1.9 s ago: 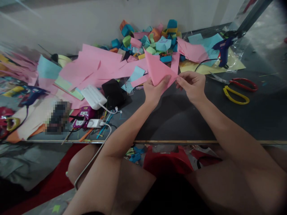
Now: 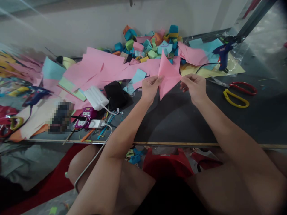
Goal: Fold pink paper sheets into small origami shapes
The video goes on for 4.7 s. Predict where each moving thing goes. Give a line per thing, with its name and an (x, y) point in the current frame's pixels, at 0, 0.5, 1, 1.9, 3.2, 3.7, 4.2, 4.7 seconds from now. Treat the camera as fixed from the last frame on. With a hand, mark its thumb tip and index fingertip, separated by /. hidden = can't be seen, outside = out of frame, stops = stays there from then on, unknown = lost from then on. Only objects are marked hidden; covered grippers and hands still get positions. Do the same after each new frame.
pink folded paper triangle: (169, 75) (169, 82) (172, 79) (161, 89) (175, 78) (175, 79) (174, 78) (175, 76)
left hand: (165, 74)/(160, 84) (169, 85)/(169, 86) (164, 80)/(164, 83) (149, 68)/(148, 74) (165, 75)/(164, 75) (166, 74)/(163, 72) (175, 90)/(172, 90) (174, 89)/(171, 91)
right hand: (178, 76)/(182, 81) (168, 87)/(169, 83) (178, 79)/(181, 82) (177, 96)/(180, 98) (173, 83)/(176, 88) (174, 78)/(180, 88) (180, 73)/(182, 87) (200, 61)/(195, 77)

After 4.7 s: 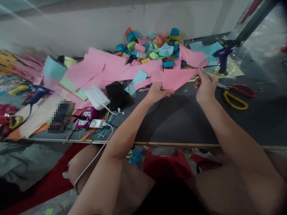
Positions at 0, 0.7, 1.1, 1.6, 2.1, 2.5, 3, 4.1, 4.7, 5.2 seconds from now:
pink folded paper triangle: (176, 78) (180, 79) (179, 83) (183, 77) (175, 83) (167, 81) (173, 65) (183, 79) (180, 81) (176, 82)
left hand: (175, 91)/(171, 92) (172, 93)/(170, 86) (168, 88)/(170, 79) (172, 90)/(173, 90) (166, 84)/(168, 83) (156, 74)/(157, 77) (163, 84)/(167, 82) (170, 79)/(171, 83) (171, 79)/(170, 81) (170, 77)/(168, 82)

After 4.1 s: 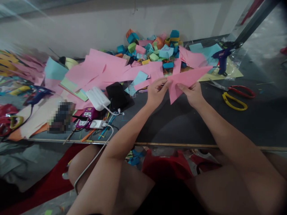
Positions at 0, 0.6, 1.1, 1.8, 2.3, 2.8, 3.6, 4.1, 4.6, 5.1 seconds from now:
pink folded paper triangle: (183, 80) (180, 82) (176, 83) (169, 83) (175, 86) (177, 89) (173, 87) (168, 83) (172, 82) (175, 77)
left hand: (170, 80)/(171, 84) (171, 81)/(170, 82) (170, 79)/(168, 83) (168, 80)/(161, 89) (173, 91)/(172, 87) (172, 91)/(173, 92) (168, 86)/(169, 88) (162, 81)/(162, 83) (161, 83)/(164, 80) (164, 90)/(170, 85)
right hand: (178, 84)/(177, 83) (176, 84)/(178, 86) (185, 76)/(182, 87) (178, 84)/(179, 77) (176, 87)/(175, 91) (176, 92)/(176, 90) (183, 89)/(182, 87) (190, 84)/(190, 82) (182, 79)/(181, 83) (184, 76)/(189, 76)

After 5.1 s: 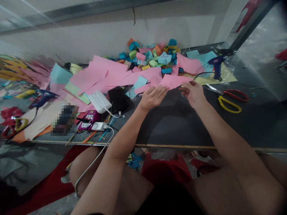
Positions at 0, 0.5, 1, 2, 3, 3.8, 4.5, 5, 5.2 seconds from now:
pink folded paper triangle: (173, 82) (181, 79) (187, 76) (166, 89) (165, 95) (171, 90) (171, 92) (168, 89) (170, 92)
left hand: (162, 94)/(168, 89) (161, 92)/(166, 90) (158, 87)/(158, 83) (159, 81)/(157, 82) (161, 85)/(161, 84) (167, 91)/(168, 90) (165, 90)/(167, 91) (160, 87)/(163, 88) (163, 90)/(167, 92)
right hand: (180, 81)/(185, 81) (177, 83)/(179, 85) (186, 78)/(187, 80) (177, 87)/(177, 88) (171, 93)/(170, 88) (175, 93)/(176, 89) (179, 92)/(179, 90) (187, 86)/(188, 83) (177, 92)/(177, 87)

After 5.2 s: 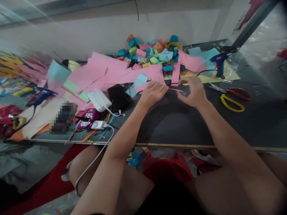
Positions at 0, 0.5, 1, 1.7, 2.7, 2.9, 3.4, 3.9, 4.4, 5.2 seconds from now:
pink folded paper triangle: (172, 90) (175, 75) (170, 72) (162, 92) (174, 79) (182, 73) (180, 77) (175, 77) (172, 81) (171, 82)
left hand: (165, 88)/(169, 90) (167, 80)/(165, 84) (162, 76)/(159, 86) (166, 84)/(173, 86) (170, 90)/(176, 86) (170, 95)/(180, 86) (180, 93)/(174, 100) (175, 87)/(170, 93) (171, 82)/(165, 91) (170, 83)/(164, 92)
right hand: (179, 90)/(179, 85) (176, 84)/(176, 95) (169, 95)/(170, 97) (169, 96)/(172, 97) (183, 78)/(180, 88) (186, 77)/(182, 85) (188, 75)/(183, 83) (186, 76)/(183, 87) (185, 77)/(181, 81) (185, 76)/(180, 81)

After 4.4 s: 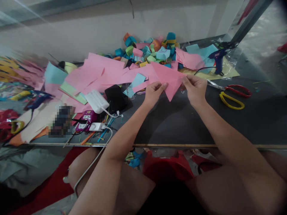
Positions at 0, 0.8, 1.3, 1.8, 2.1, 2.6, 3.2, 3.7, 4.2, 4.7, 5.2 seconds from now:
pink folded paper triangle: (169, 79) (168, 80) (170, 79) (169, 78) (169, 79) (167, 82) (166, 82) (166, 82) (166, 87) (167, 86) (169, 88)
left hand: (168, 81)/(163, 91) (167, 82)/(162, 92) (169, 81)/(164, 89) (165, 80)/(162, 83) (166, 80)/(163, 84) (169, 82)/(161, 90) (170, 83)/(156, 93) (167, 79)/(159, 90) (156, 73)/(156, 81) (170, 86)/(166, 87) (175, 90)/(167, 99)
right hand: (182, 75)/(179, 79) (183, 75)/(178, 80) (185, 73)/(180, 78) (180, 76)/(178, 82) (181, 76)/(178, 82) (178, 79)/(177, 87) (178, 79)/(177, 86) (180, 77)/(178, 84) (176, 80)/(176, 87) stops

